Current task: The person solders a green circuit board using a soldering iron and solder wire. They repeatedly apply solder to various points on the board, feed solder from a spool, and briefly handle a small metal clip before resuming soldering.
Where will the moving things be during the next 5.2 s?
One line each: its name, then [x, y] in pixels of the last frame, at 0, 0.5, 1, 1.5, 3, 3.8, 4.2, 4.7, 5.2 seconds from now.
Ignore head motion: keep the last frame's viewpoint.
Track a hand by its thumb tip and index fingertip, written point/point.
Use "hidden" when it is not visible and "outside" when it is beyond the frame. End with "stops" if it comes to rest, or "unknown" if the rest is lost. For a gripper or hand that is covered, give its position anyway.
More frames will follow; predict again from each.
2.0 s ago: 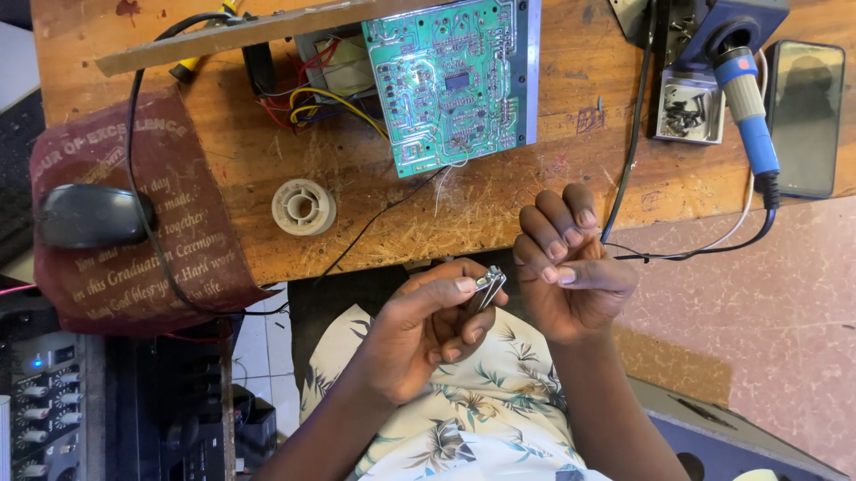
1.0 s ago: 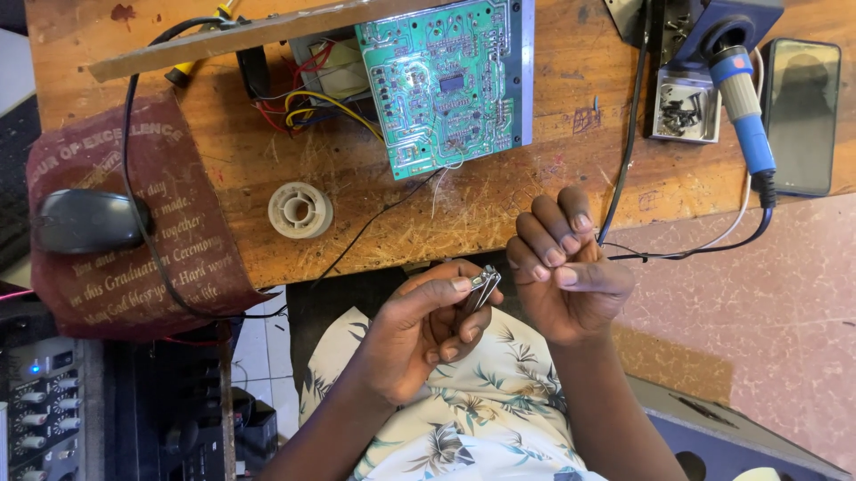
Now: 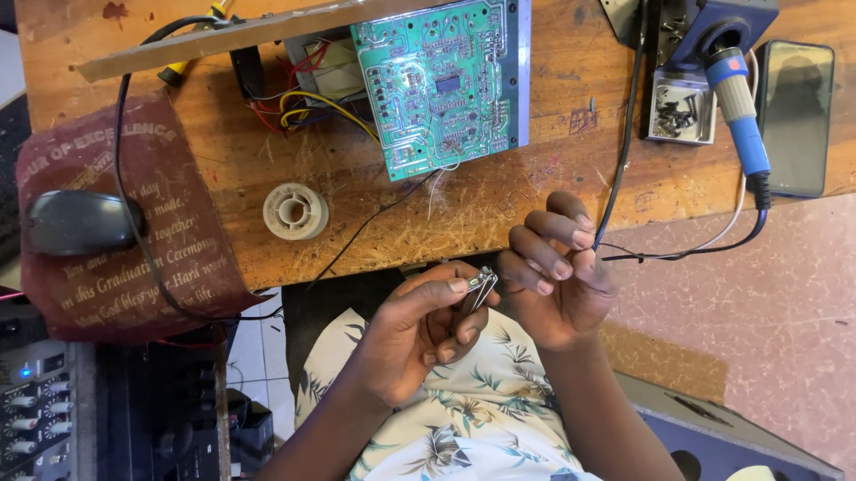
silver nail clipper: [479, 287] [481, 287] [480, 286] [479, 286] [475, 251] [464, 249] [467, 246] [560, 151] [581, 87]
left hand: [463, 285]/[490, 301] [465, 285]/[492, 302] [466, 284]/[489, 299] [465, 284]/[491, 299] [470, 253]/[474, 243] [461, 255]/[469, 225] [464, 251]/[467, 224] [469, 270]/[475, 253] [416, 266]/[438, 247]
right hand: [581, 261]/[590, 230] [581, 266]/[589, 231] [573, 268]/[588, 250] [597, 264]/[599, 250] [482, 278]/[488, 263] [484, 257]/[490, 239] [470, 273]/[479, 238] [563, 184]/[572, 156] [569, 207]/[568, 183]

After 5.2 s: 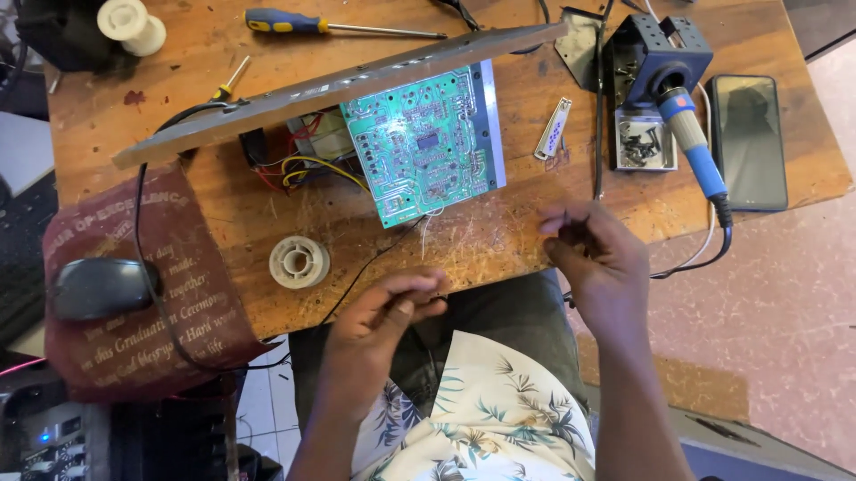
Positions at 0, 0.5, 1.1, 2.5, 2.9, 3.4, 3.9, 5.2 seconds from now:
white solder wire spool: [298, 262] [302, 263] [322, 298] [389, 321] [327, 282] [304, 266] [308, 266] [416, 194]
blue and grey soldering iron: [689, 135] [689, 135] [699, 132] [774, 192] [586, 222] [570, 203] stops
left hand: [412, 304]/[431, 286] [320, 279]/[295, 237] [318, 323]/[311, 265] [420, 312]/[419, 306] [360, 268]/[357, 263] [326, 250]/[329, 248] [329, 248]/[332, 247] [402, 178]/[407, 168]
right hand: [549, 239]/[544, 217] [629, 192]/[638, 160] [711, 145]/[724, 114] [806, 224]/[783, 171] [614, 227]/[592, 208] [597, 206]/[576, 191] [592, 210]/[578, 195] [594, 210]/[583, 194]

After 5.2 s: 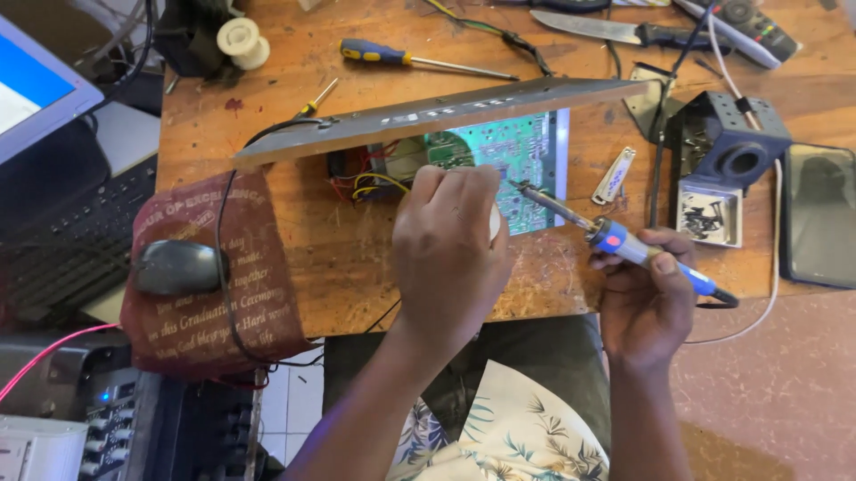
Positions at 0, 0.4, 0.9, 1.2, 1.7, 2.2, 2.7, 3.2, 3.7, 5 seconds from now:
white solder wire spool: [492, 223] [506, 211] [509, 212] [451, 241] [383, 260] [385, 262] [386, 263] [387, 264] [387, 263] [421, 248]
blue and grey soldering iron: [638, 253] [640, 252] [638, 252] [633, 257] [631, 261] [624, 263] [627, 262] [630, 263] [629, 260] [789, 213]
left hand: [478, 206]/[490, 199] [485, 194]/[502, 191] [490, 190]/[504, 194] [450, 216]/[463, 215] [401, 242]/[401, 234] [409, 244]/[408, 244] [410, 246]/[410, 246] [411, 246]/[411, 244] [411, 247]/[412, 245] [429, 244]/[428, 219]
right hand: [659, 261]/[649, 244] [660, 259]/[648, 244] [661, 260]/[647, 244] [652, 270]/[647, 250] [652, 277]/[650, 257] [640, 287]/[637, 266] [643, 287]/[638, 264] [648, 285]/[643, 262] [648, 281]/[641, 260] [755, 253]/[744, 222]

